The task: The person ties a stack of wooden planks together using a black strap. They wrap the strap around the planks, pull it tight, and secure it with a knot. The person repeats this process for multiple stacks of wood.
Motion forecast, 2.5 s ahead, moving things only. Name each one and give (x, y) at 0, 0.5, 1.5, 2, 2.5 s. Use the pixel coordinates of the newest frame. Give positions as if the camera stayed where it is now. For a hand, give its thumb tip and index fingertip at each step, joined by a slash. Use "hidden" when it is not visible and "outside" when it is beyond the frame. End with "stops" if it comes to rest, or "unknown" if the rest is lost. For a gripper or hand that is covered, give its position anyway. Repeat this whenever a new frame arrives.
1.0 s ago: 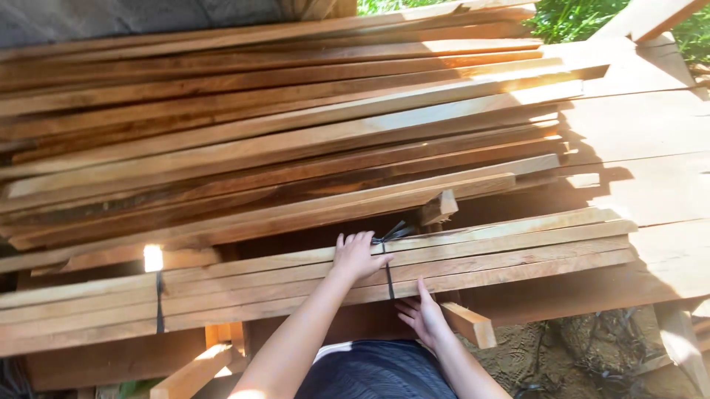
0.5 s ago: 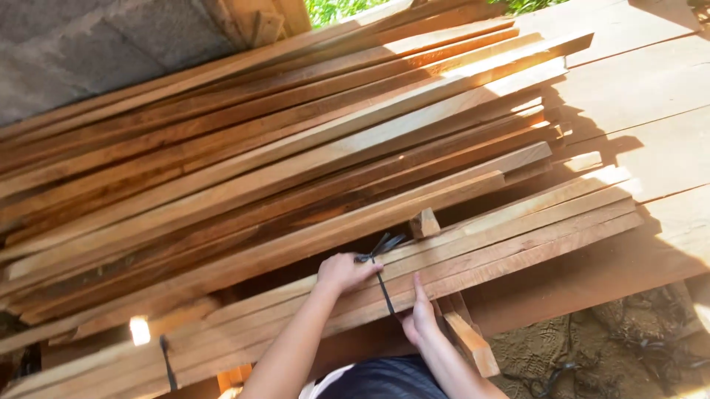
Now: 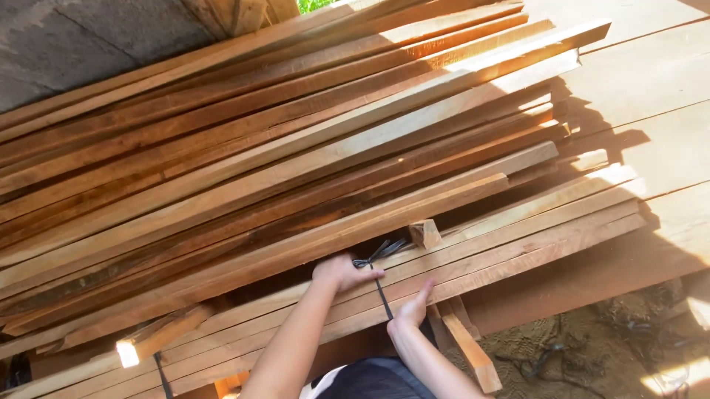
bundle of wooden planks tied with black straps: (274, 331) (263, 331) (246, 345) (214, 367) (180, 376)
left hand: (384, 279)/(359, 275) (284, 321)/(265, 305) (225, 365)/(241, 364) outside outside/(154, 379)
right hand: (436, 286)/(419, 283) (347, 339)/(347, 351) (267, 316)/(300, 296) (199, 382)/(184, 377) (91, 396)/(127, 353)

